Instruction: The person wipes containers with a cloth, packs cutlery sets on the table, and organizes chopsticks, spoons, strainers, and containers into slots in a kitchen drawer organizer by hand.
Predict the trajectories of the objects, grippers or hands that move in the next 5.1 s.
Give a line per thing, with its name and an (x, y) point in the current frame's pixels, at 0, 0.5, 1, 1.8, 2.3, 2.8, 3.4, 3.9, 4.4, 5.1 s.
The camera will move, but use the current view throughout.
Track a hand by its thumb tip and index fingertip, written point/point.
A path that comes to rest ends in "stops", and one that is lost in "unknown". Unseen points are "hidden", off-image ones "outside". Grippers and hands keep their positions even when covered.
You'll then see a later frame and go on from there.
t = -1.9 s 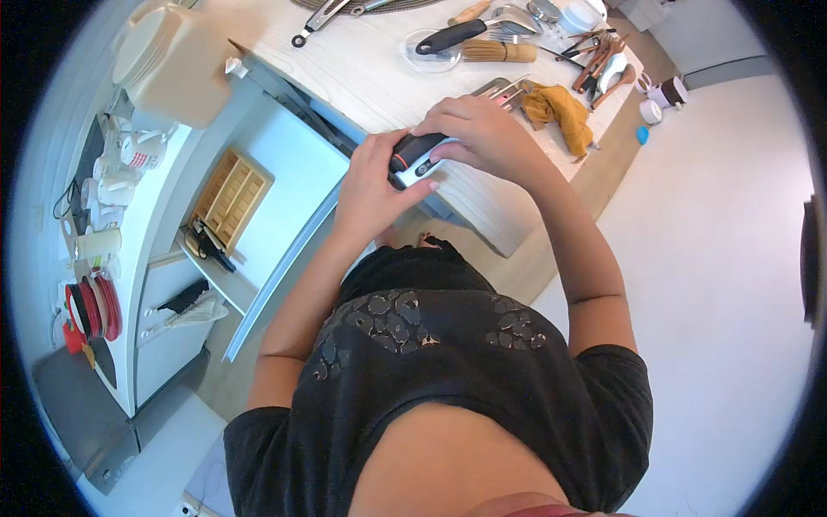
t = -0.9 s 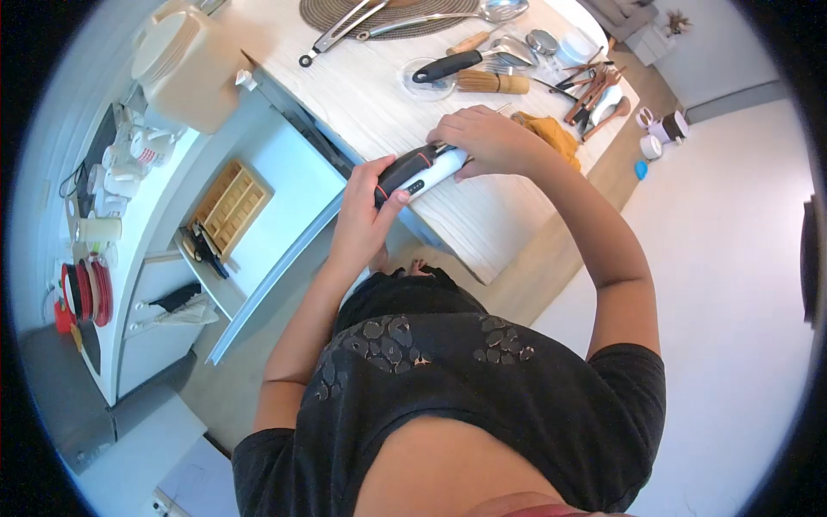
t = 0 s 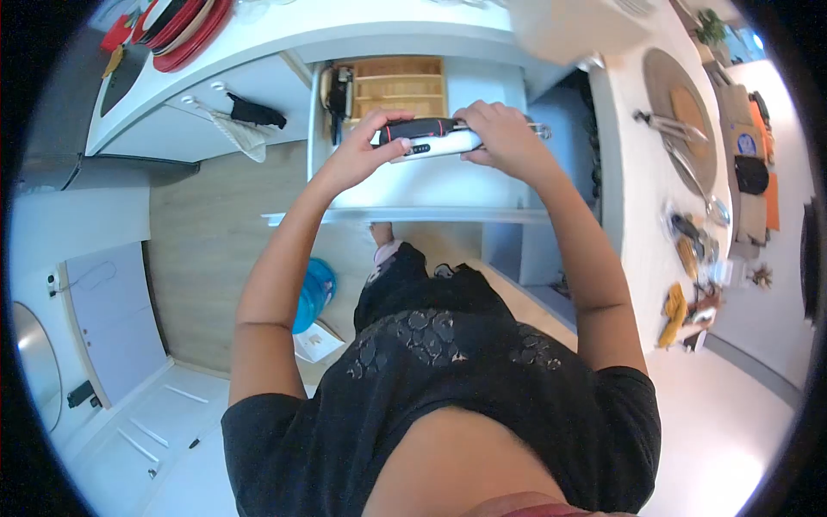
black and white handheld frothers: (430, 138) (398, 93) (387, 68) (385, 70) (381, 69) hidden hidden hidden hidden (383, 70)
wooden-handled metal pick: hidden hidden hidden hidden hidden hidden hidden (703, 222) (713, 208) (456, 114)
yellow cloth: (673, 314) (673, 314) (673, 314) (673, 314) (673, 314) (673, 314) (670, 298) (663, 296) (668, 297) (673, 314)
left hand: (405, 146)/(408, 116) (310, 116)/(298, 101) (305, 127)/(300, 116) (313, 131)/(305, 119) (312, 130)/(307, 120) (336, 122)/(336, 115) (683, 200)/(683, 194) (699, 225)/(694, 210) (713, 215)/(703, 216) (472, 136)/(463, 121)
right hand: (470, 153)/(460, 119) (416, 101)/(411, 79) (403, 73)/(404, 55) (401, 77)/(396, 61) (403, 78)/(397, 57) (461, 166)/(456, 144) (702, 300)/(703, 300) (692, 321)/(694, 318) (702, 299)/(704, 295) (480, 134)/(481, 113)

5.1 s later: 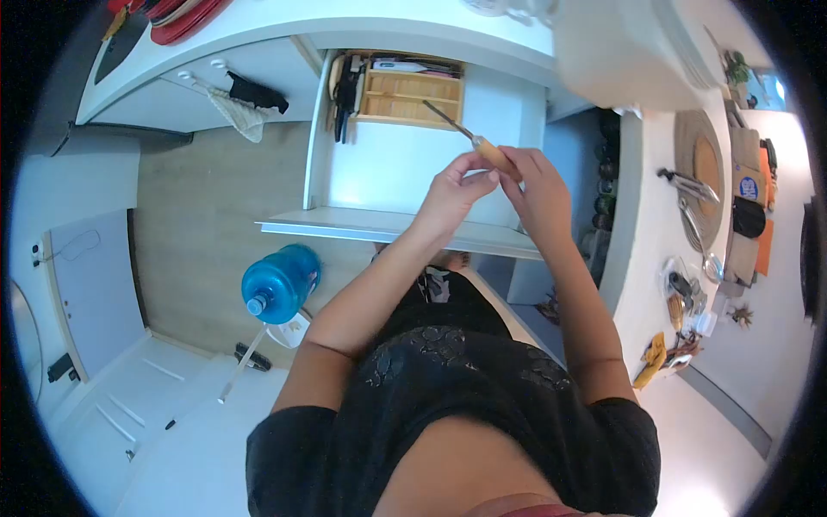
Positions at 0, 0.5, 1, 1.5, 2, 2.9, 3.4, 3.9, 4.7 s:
wooden-handled metal pick: (481, 145) (468, 68) (450, 65) (444, 65) (441, 64) hidden hidden hidden hidden
yellow cloth: (651, 358) (651, 358) (651, 358) (651, 358) (651, 358) (651, 358) (651, 358) (662, 361) (667, 375)
bamboo matcha whisk: (676, 313) (676, 313) (676, 313) (676, 313) (676, 313) (676, 313) (676, 313) (676, 313) (666, 328)
left hand: (497, 178)/(488, 154) (323, 160)/(316, 151) (331, 158)/(327, 149) (333, 158)/(328, 148) (334, 158)/(329, 148) (523, 178)/(515, 165) (617, 272)/(616, 263) (661, 315)/(662, 309) (667, 359)/(677, 339)
right hand: (505, 176)/(510, 153) (483, 76)/(482, 70) (458, 60)/(464, 52) (457, 67)/(462, 60) (458, 70)/(466, 63) (603, 300)/(618, 270) (645, 373)/(648, 370) (659, 369)/(662, 367) (667, 367)/(683, 353)

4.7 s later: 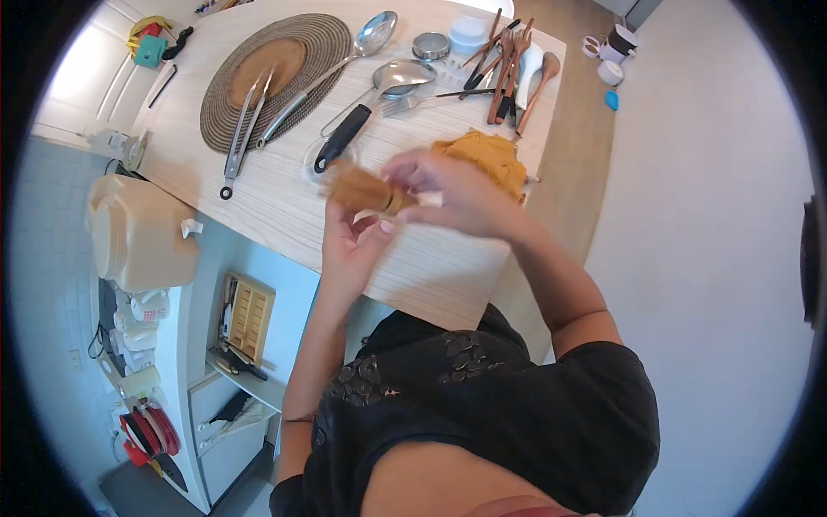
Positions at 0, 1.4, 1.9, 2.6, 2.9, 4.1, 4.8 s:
bamboo matcha whisk: (368, 191) (318, 216) (333, 221) stops
small clear plastic case: (448, 71) (402, 174) (395, 214) (401, 208) stops
black-handled serving spoon: (363, 112) (363, 112) (363, 112) (363, 112) (358, 109) (310, 102) (284, 125)
small steel cup sieve: (430, 47) (430, 47) (430, 47) (430, 47) (430, 47) (416, 48) (399, 42)
left hand: (386, 215)/(366, 185) (350, 224)/(318, 192) (360, 233)/(325, 192) (342, 119)/(328, 99) (363, 121)/(343, 96) (315, 111)/(304, 105) (291, 133)/(278, 128)
right hand: (400, 213)/(387, 171) (411, 194)/(392, 155) (403, 232)/(382, 198) (456, 30)/(460, 16) (460, 33)/outside (419, 44)/(417, 21) (387, 60)/(391, 22)

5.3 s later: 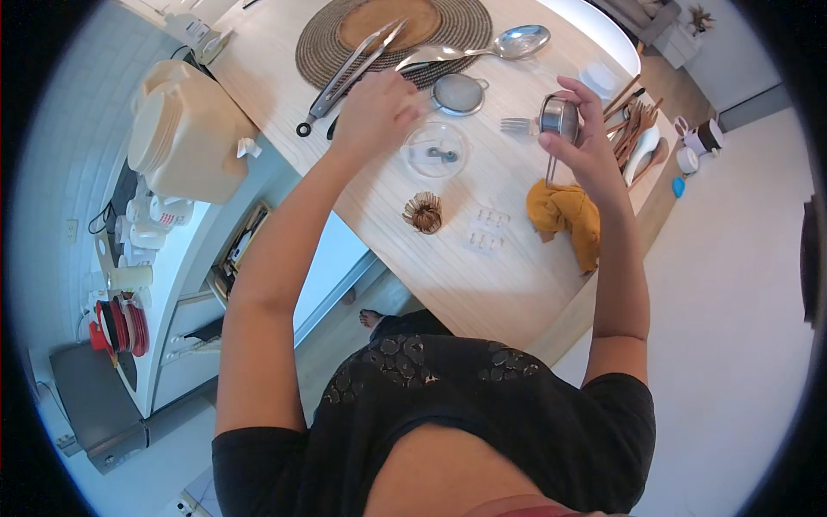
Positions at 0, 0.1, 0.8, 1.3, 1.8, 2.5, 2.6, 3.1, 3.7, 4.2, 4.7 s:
small clear plastic case: (490, 229) (490, 229) (490, 229) (493, 227) (496, 225) (232, 308) (242, 285) hidden hidden hidden (252, 241)
small steel cup sieve: (558, 119) (556, 133) (498, 152) (492, 247) (514, 230) (256, 306) (264, 284) (268, 255) (272, 233) (264, 239) (260, 243)
round mesh strainer: (457, 93) (458, 92) (381, 48) (347, 99) (457, 91) (204, 338) (201, 360) (212, 356) (220, 349) stops
clear round plastic lid: (437, 151) (437, 151) (437, 151) (437, 151) (438, 156) (237, 340) (229, 354) (220, 342) (226, 336) stops
left hand: (414, 115)/(410, 94) (418, 119)/(412, 103) (374, 95)/(369, 88) (381, 183)/(334, 150) (433, 181)/(411, 125) (238, 356)/(222, 348) (233, 368)/(217, 367) (216, 352)/(212, 355) (219, 347)/(216, 350) stops
right hand: (543, 132)/(554, 92) (534, 145)/(548, 103) (480, 164)/(485, 141) (474, 266)/(463, 217) (486, 244)/(491, 207) (233, 324)/(231, 293) (240, 298)/(244, 274) (252, 243)/(260, 230) (259, 235)/(260, 227) (254, 239)/(258, 229) (253, 241)/(255, 236)

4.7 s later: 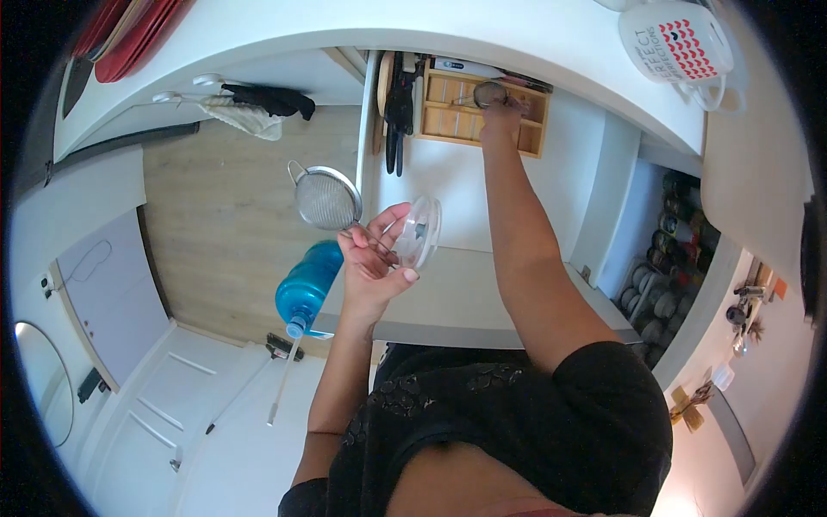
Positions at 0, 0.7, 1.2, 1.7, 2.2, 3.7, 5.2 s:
small steel cup sieve: (488, 94) (465, 93) stops
round mesh strainer: (327, 198) (328, 198) (432, 136) (460, 101) (454, 108) (523, 93) (515, 94)
clear round plastic lid: (420, 233) (422, 234) (455, 203) (531, 109) (505, 97) stops
left hand: (419, 271)/(365, 235) (421, 271)/(367, 236) (459, 230)/(426, 186) (449, 124)/(430, 121) (441, 135)/(424, 130) (411, 148)/(411, 131) (482, 112)/(460, 89)
right hand: (499, 91)/(503, 87) (464, 91)/(484, 97) (465, 181)/(453, 175) (532, 107)/(536, 96) (507, 88)/(507, 72) (538, 95)/(535, 91) (531, 102)/(535, 102)

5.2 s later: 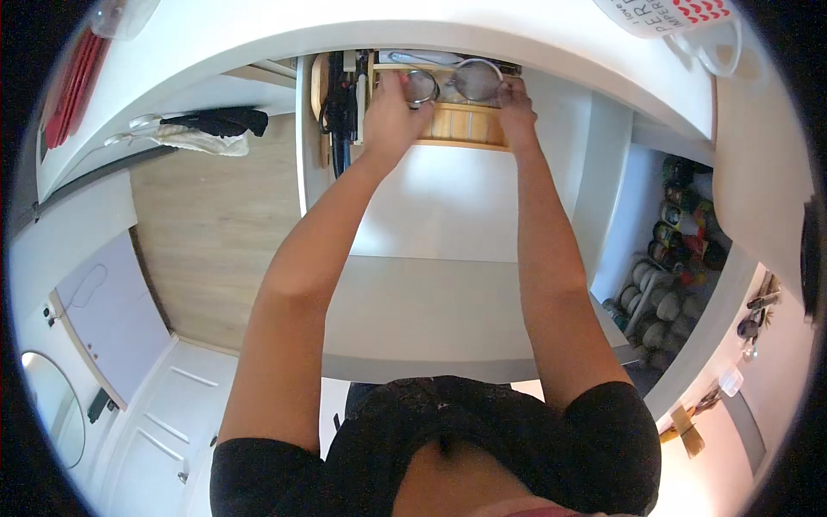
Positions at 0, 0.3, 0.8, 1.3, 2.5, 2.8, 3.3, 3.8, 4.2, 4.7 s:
small steel cup sieve: (420, 88) (455, 90) (497, 90) hidden hidden hidden hidden hidden hidden hidden
round mesh strainer: (477, 80) (512, 76) (521, 88) (494, 91) (497, 92) (497, 92) hidden hidden hidden hidden
left hand: (430, 106)/(402, 83) (463, 112)/(444, 84) (499, 105)/(500, 85) (445, 84)/(454, 53) (365, 108)/(365, 96) (488, 229)/(486, 216) (688, 512)/(691, 506) (715, 435)/(720, 427) (719, 391)/(728, 394) (720, 404)/(730, 400)
right hand: (497, 87)/(503, 86) (533, 86)/(534, 80) (544, 96)/(539, 90) (516, 97)/(520, 87) (526, 157)/(522, 146) (560, 323)/(572, 283) (671, 454)/(681, 452) (661, 456)/(670, 452) (697, 436)/(698, 430) (719, 410)/(717, 403)

